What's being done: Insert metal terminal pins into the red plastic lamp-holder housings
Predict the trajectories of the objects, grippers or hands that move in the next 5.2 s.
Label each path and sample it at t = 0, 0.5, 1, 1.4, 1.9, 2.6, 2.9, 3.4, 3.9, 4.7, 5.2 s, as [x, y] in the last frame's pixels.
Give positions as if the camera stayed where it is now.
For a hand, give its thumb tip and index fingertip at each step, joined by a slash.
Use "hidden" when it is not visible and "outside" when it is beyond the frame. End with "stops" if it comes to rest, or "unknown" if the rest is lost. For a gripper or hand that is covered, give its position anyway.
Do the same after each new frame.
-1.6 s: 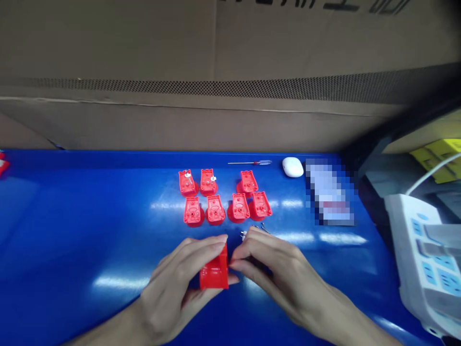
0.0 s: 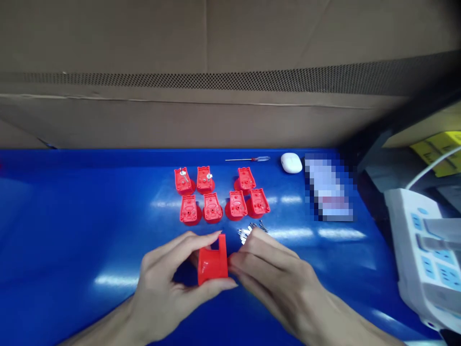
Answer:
red plastic lamp-holder housing: [212, 262] [211, 260] [212, 264] [212, 262] [227, 284] [228, 279] [220, 269] [214, 262] [211, 257] [200, 247] [203, 249]
left hand: [231, 283]/[222, 241] [229, 285]/[222, 239] [232, 292]/[223, 236] [228, 287]/[220, 230] [213, 309]/[237, 295] [214, 287]/[232, 267] [217, 281]/[224, 250] [221, 269]/[224, 240] [220, 264]/[223, 236] [218, 267]/[208, 217] [221, 266]/[210, 236]
right hand: [238, 274]/[234, 291] [234, 273]/[233, 282] [235, 273]/[235, 279] [233, 269]/[231, 271] [231, 287]/[234, 285] [231, 268]/[237, 270] [233, 266]/[241, 273] [257, 316]/[227, 285] [234, 277]/[225, 266] [262, 242]/[255, 244] [268, 238]/[263, 238]

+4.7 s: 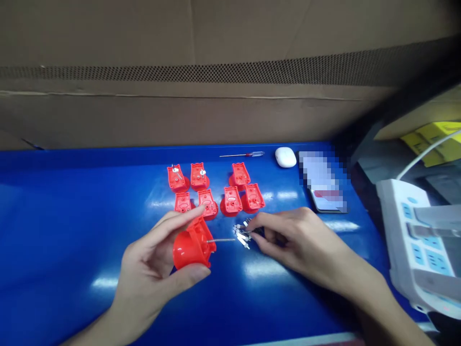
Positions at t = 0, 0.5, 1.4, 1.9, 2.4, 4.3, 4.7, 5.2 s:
red plastic lamp-holder housing: [193, 245] [197, 247] [206, 261] [210, 267] [214, 270] [204, 261] [203, 259] [200, 251]
thin metal terminal pin: [224, 240] [226, 240] [232, 249] hidden hidden hidden hidden [224, 254]
left hand: [212, 264]/[201, 215] [216, 264]/[204, 234] [220, 272]/[214, 249] [211, 267]/[219, 256] [212, 270]/[224, 259] [205, 244]/[198, 258] [208, 246]/[197, 250] [198, 241]/[194, 245]
right hand: [257, 237]/[251, 240] [263, 233]/[259, 233] [247, 258]/[240, 247] [224, 255]/[222, 260] [225, 261]/[227, 264] unknown

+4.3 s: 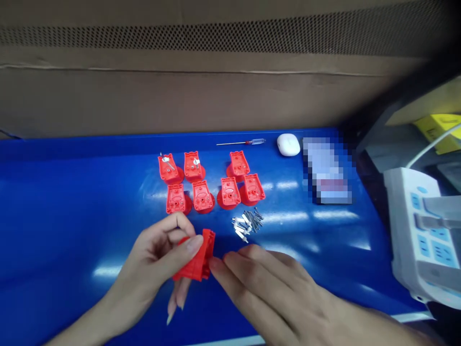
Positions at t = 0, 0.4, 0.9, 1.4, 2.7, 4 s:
red plastic lamp-holder housing: [197, 258] [195, 257] [193, 248] [190, 252] [198, 259] [207, 260]
left hand: [197, 241]/[191, 255] [200, 244]/[190, 246] [190, 237]/[187, 241] [192, 278]/[193, 228] [215, 279]/[214, 229] [223, 279]/[218, 238]

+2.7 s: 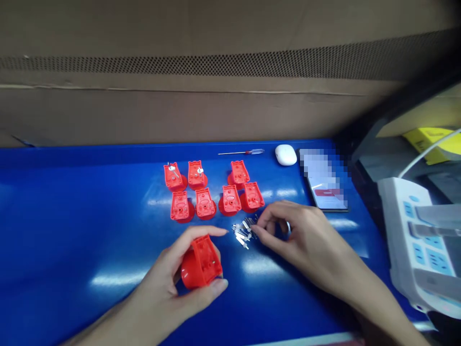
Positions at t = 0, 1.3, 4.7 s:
red plastic lamp-holder housing: [201, 263] [210, 263] [206, 167]
left hand: [218, 284]/[216, 235] [226, 283]/[221, 243] unknown
right hand: [257, 226]/[262, 235] [226, 283]/[222, 277] [220, 165]/[223, 166]

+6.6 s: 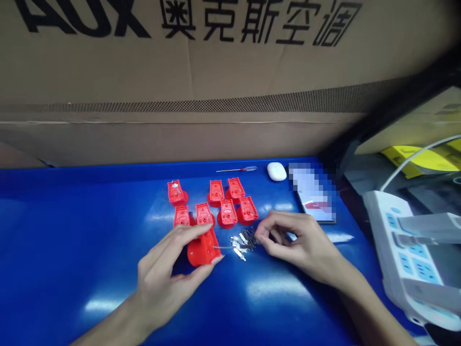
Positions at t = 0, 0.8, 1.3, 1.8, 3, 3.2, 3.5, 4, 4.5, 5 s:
red plastic lamp-holder housing: [204, 249] [205, 252] [206, 252] [195, 252] [201, 250] [200, 250] [201, 250] [205, 258] stops
thin metal terminal pin: [223, 247] [226, 253] [226, 253] [219, 242] [224, 253] [225, 254] [226, 255] [221, 256] [220, 254] [225, 251]
left hand: [213, 255]/[208, 230] [215, 258]/[213, 234] [215, 258]/[214, 235] [207, 253]/[202, 230] [207, 258]/[211, 253] [207, 258]/[210, 253] [207, 258]/[211, 254] [205, 266]/[209, 240] [204, 263]/[214, 247] [205, 263]/[212, 242]
right hand: [256, 237]/[258, 242] [254, 234]/[255, 240] [251, 266]/[237, 247] [238, 241]/[233, 240] [243, 252]/[240, 257] [243, 253]/[239, 259] [245, 242]/[237, 240] [230, 266]/[232, 266] [228, 257]/[227, 264] [228, 264]/[221, 254]

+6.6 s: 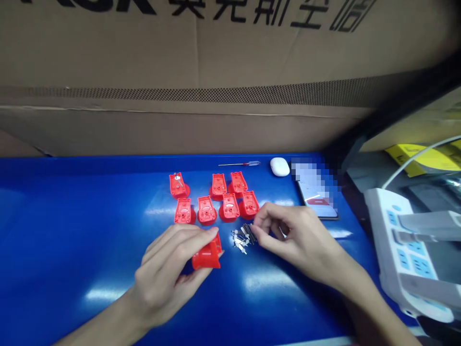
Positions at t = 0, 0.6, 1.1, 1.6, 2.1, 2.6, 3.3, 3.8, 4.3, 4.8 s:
red plastic lamp-holder housing: [207, 251] [207, 252] [210, 259] [216, 261] [208, 176] [194, 182] stops
red plastic lamp-holder housing: [179, 185] [179, 185] [179, 185] [179, 185] [179, 185] [179, 185] [176, 187] [157, 175] [224, 247] [219, 267]
left hand: [206, 256]/[216, 237] [206, 255]/[212, 238] [219, 271]/[203, 234] [212, 271]/[202, 231] [188, 225]/[170, 193] [172, 187]/[174, 172] [171, 194]/[179, 180] [153, 184]/[151, 161] [218, 268]/[239, 247] [216, 262]/[236, 263]
right hand: [255, 231]/[260, 238] [253, 224]/[261, 235] [230, 279]/[224, 226] [227, 278]/[219, 245] [209, 191]/[216, 166] [193, 189]/[197, 172] [192, 181]/[194, 170] [258, 189]/[249, 182] [252, 219]/[241, 209] [230, 240]/[229, 228]

